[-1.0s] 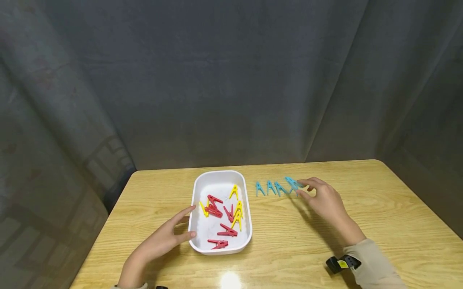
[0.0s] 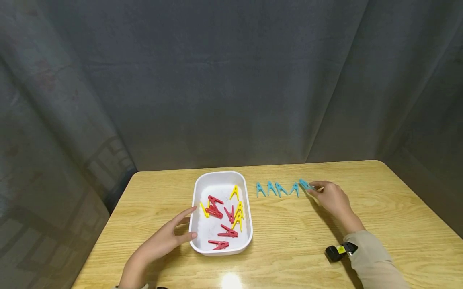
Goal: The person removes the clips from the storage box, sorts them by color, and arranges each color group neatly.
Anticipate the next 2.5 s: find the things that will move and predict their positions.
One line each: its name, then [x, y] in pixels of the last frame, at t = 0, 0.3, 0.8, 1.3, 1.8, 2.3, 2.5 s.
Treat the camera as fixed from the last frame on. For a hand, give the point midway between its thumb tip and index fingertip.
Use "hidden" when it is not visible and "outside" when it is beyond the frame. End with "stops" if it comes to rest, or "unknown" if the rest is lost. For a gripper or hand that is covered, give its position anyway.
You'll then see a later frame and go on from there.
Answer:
right hand: [313, 190] [312, 192] [312, 192] [310, 187] [297, 189] [279, 193] [269, 195]

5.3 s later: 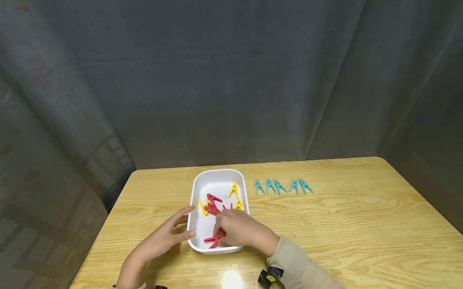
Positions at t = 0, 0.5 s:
right hand: [220, 245] [220, 234]

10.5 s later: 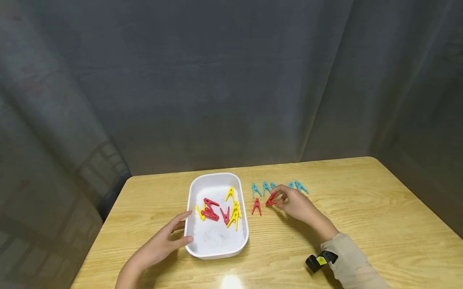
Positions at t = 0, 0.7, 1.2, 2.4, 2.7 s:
right hand: [278, 200] [279, 207] [280, 213] [271, 207] [259, 204]

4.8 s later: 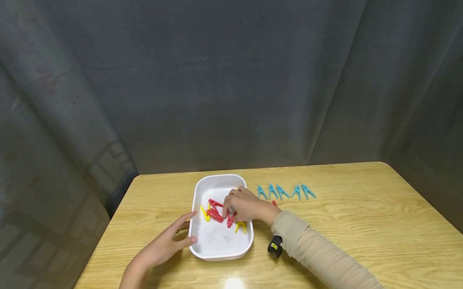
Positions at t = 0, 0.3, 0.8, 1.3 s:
red clip: [230, 220] [229, 219] [225, 210] [234, 207]
right hand: [231, 222] [231, 222] [227, 213] [236, 212]

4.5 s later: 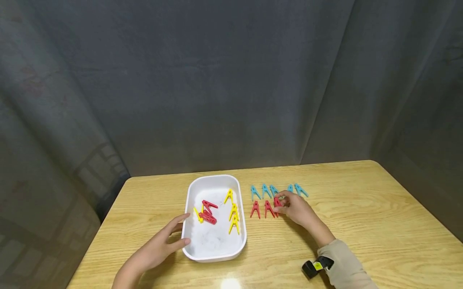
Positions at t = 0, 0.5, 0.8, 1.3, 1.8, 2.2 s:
right hand: [278, 205] [279, 206] [279, 207] [282, 204] [271, 202] [252, 209]

